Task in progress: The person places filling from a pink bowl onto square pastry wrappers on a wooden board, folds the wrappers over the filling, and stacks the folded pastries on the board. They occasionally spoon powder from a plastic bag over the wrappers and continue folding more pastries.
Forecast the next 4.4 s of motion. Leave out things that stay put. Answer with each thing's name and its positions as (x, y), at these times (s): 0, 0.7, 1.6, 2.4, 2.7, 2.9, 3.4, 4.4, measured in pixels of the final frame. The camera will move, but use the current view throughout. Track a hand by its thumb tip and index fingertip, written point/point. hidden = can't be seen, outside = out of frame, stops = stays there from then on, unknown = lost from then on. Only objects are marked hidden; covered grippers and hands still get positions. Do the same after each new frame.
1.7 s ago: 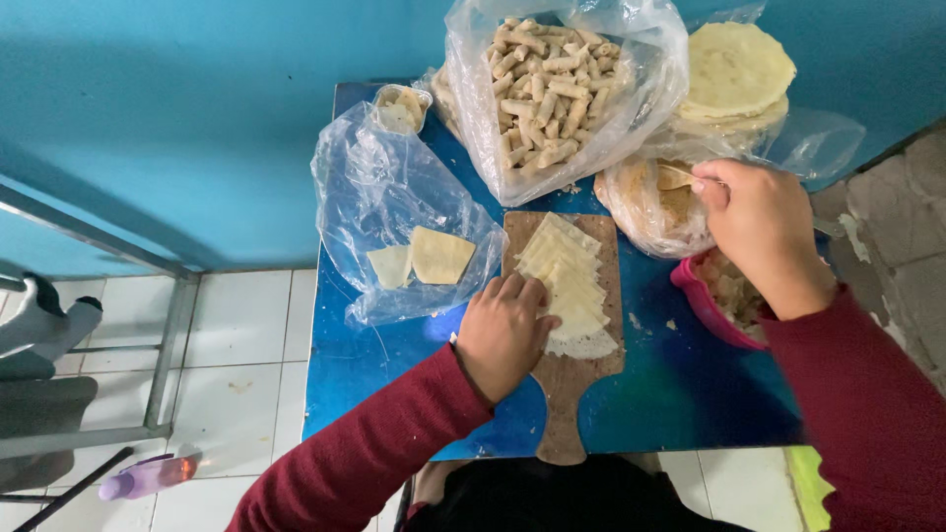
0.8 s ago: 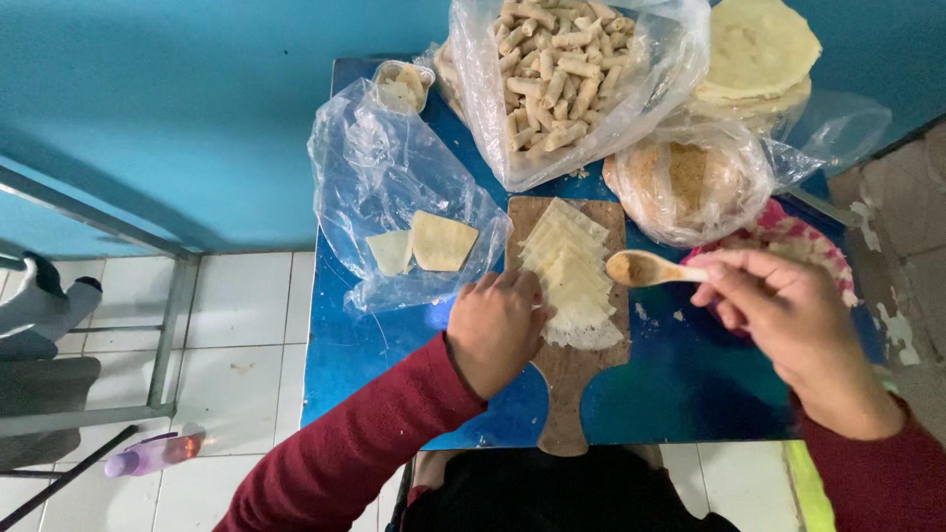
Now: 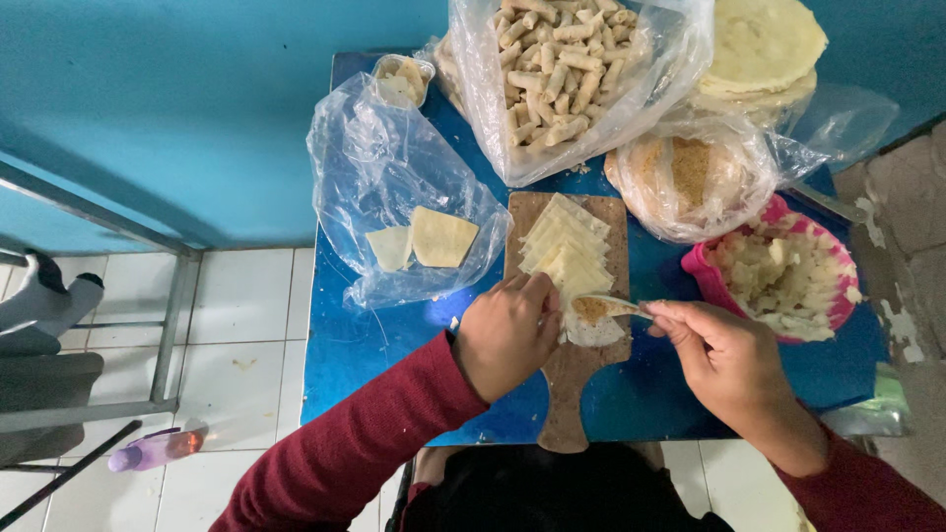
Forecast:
white plastic spoon: (612, 307) (650, 268) (722, 175) stops
thin pastry wrapper: (590, 319) (590, 314) (588, 323) (581, 326) (584, 314) (581, 312) (577, 311) (579, 293)
left hand: (554, 312)/(545, 302) (559, 311)/(561, 290) (569, 318)/(573, 294) (570, 325)/(572, 312) (574, 323)/(571, 307) (575, 316)/(568, 307) (566, 323)/(573, 304) (556, 312)/(564, 295)
right hand: (663, 318)/(654, 303) (713, 273)/(691, 267) (614, 332)/(623, 321) (598, 345)/(598, 324) (595, 317)/(598, 309) (596, 318)/(600, 312) (594, 328)/(588, 309) (591, 297)/(591, 287)

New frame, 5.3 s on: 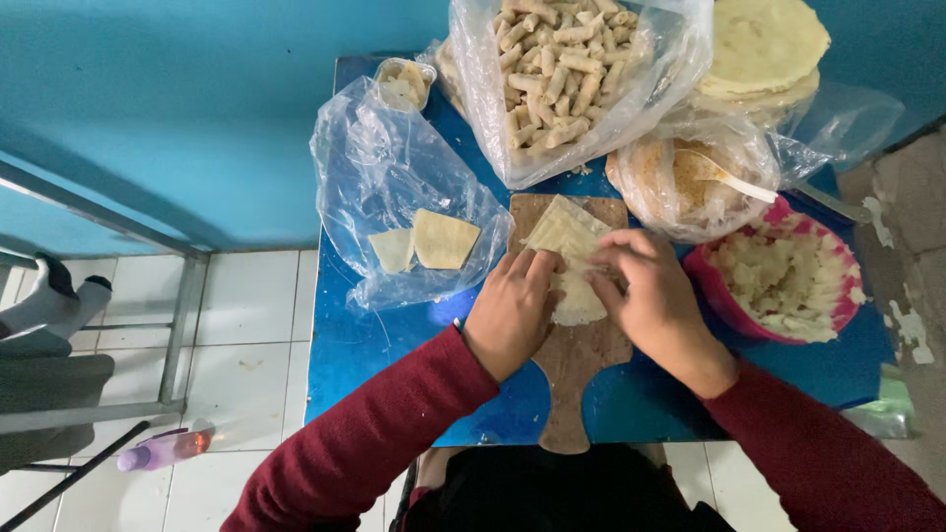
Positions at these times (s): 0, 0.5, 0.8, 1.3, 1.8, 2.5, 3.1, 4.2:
white plastic spoon: (723, 176) (723, 176) (723, 176) (711, 167) (732, 175) (610, 290) (718, 209) (720, 177)
thin pastry wrapper: (576, 266) (591, 287) hidden hidden hidden hidden hidden hidden
left hand: (555, 299)/(558, 270) (585, 297)/(584, 280) (558, 114)/(572, 62) (562, 309)/(549, 292) (554, 312)/(540, 300) (554, 305)/(549, 283) (556, 299)/(559, 279) (566, 306)/(570, 289)
right hand: (592, 273)/(595, 258) (671, 259)/(680, 230) (737, 201)/(768, 169) (726, 172)/(731, 165) (788, 172)/(775, 172) (657, 312)/(648, 301) (779, 226)/(766, 215) (603, 309)/(612, 292)

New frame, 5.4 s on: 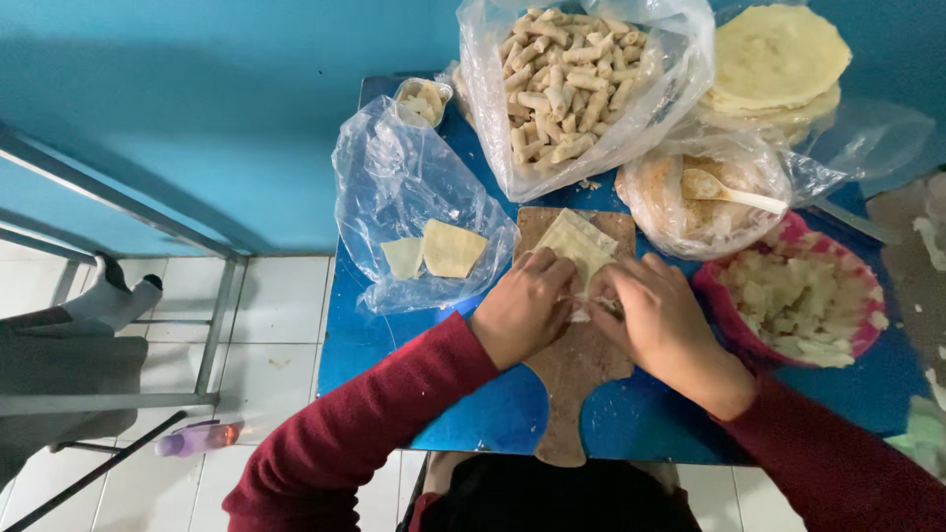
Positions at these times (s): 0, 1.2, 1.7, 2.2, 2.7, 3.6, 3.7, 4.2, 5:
white plastic spoon: (730, 194) (730, 194) (730, 194) (730, 194) (725, 190) (716, 185) (722, 190) (697, 245) (741, 200)
thin pastry wrapper: (581, 306) (581, 287) (579, 279) (586, 263) (636, 45) hidden hidden hidden hidden
left hand: (566, 308)/(569, 291) (560, 305)/(571, 288) (565, 296)/(568, 282) (556, 291)/(545, 280) (555, 291)/(549, 282) (554, 289)/(548, 277) (556, 289)/(550, 276) (551, 300)/(550, 270) (544, 307)/(550, 265)
right hand: (593, 308)/(599, 298) (596, 293)/(592, 284) (593, 297)/(585, 274) (585, 272)/(589, 254) (607, 102)/(652, 33) (731, 184)/(736, 177) (746, 184)/(751, 177) (751, 248)/(742, 240) (762, 236)/(765, 224)

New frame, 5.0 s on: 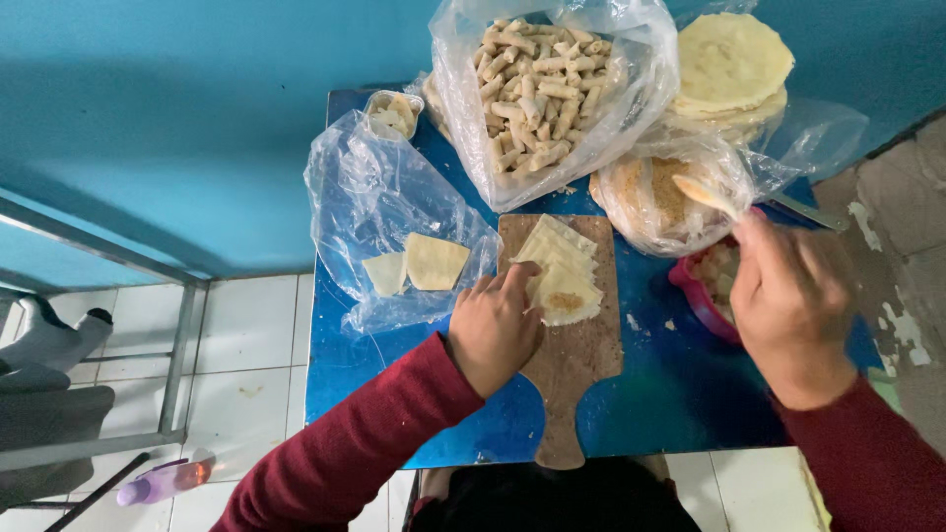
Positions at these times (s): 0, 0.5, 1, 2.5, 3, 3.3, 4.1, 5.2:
white plastic spoon: (711, 198) (697, 195) (697, 195) (697, 195) (697, 195) (697, 195) (697, 195) (681, 194)
left hand: (532, 313)/(535, 271) (552, 301)/(556, 272) (552, 309)/(566, 285) (549, 304)/(552, 286) (549, 300)/(552, 284) (548, 313)/(549, 297) (542, 300)/(546, 285) (544, 285)/(531, 278)
right hand: (734, 232)/(736, 221) (598, 307)/(605, 295) (589, 303)/(594, 291) (579, 296)/(573, 285) (574, 293)/(573, 278) (578, 302)/(579, 293) (580, 300)/(566, 284) (680, 200)/(695, 185)

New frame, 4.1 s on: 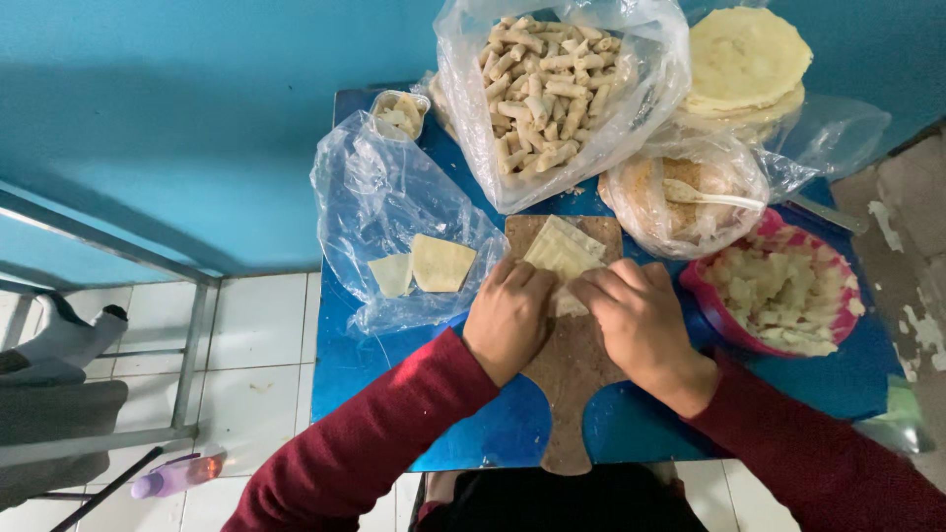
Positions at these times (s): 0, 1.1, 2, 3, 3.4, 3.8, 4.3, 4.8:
white plastic spoon: (709, 197) (692, 195) (692, 185) (585, 310) (704, 235) (721, 216) stops
thin pastry wrapper: (569, 304) (569, 304) (567, 319) (564, 324) (557, 315) (567, 296) (559, 282) (558, 296)
left hand: (548, 303)/(552, 288) (550, 288)/(538, 280) (542, 306)/(548, 275) (533, 310)/(533, 270) (536, 310)/(537, 266) (548, 316)/(559, 272) (553, 315)/(552, 281) (542, 339)/(553, 310)
right hand: (587, 303)/(572, 286) (691, 202)/(707, 186) (715, 181)/(710, 179) (645, 349)/(619, 325) (745, 279)/(725, 254) (585, 307)/(598, 291) (585, 320)/(584, 302) (587, 333)/(570, 311)

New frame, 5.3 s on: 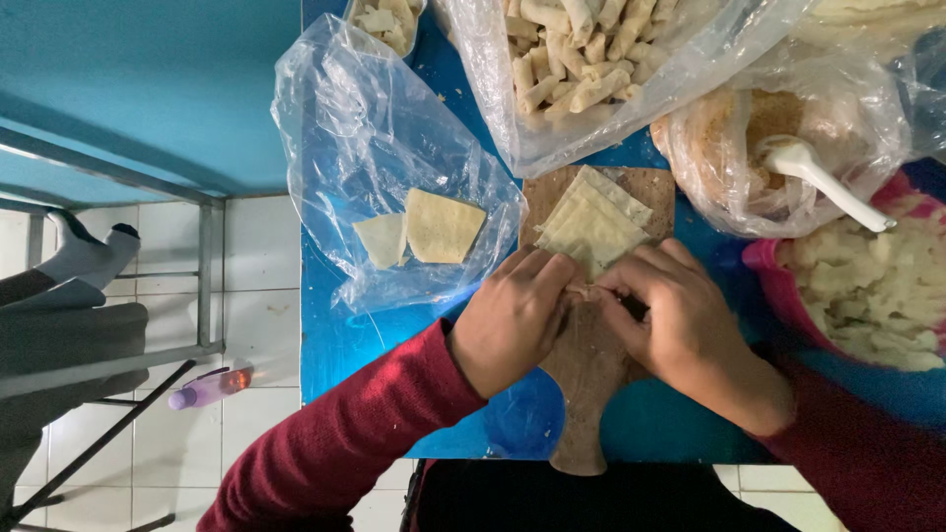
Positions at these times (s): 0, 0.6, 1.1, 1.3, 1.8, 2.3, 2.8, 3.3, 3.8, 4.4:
thin pastry wrapper: (581, 291) (581, 284) (584, 302) (580, 295) (579, 300) (588, 295) (640, 281) outside (345, 8) (371, 18)
left hand: (570, 301)/(572, 282) (558, 300)/(566, 286) (562, 318)/(579, 298) (563, 302)/(569, 293) (562, 309)/(574, 290) (557, 302)/(570, 277) (574, 294)/(576, 278) (587, 296)/(582, 279) (573, 301)/(576, 278) (571, 276)/(558, 260)
right hand: (604, 301)/(606, 287) (605, 306)/(594, 279) (598, 313)/(601, 299) (599, 321)/(597, 301) (594, 311)/(594, 294) (605, 321)/(610, 299) (665, 307)/(679, 288) outside outside (832, 160)/(864, 143)

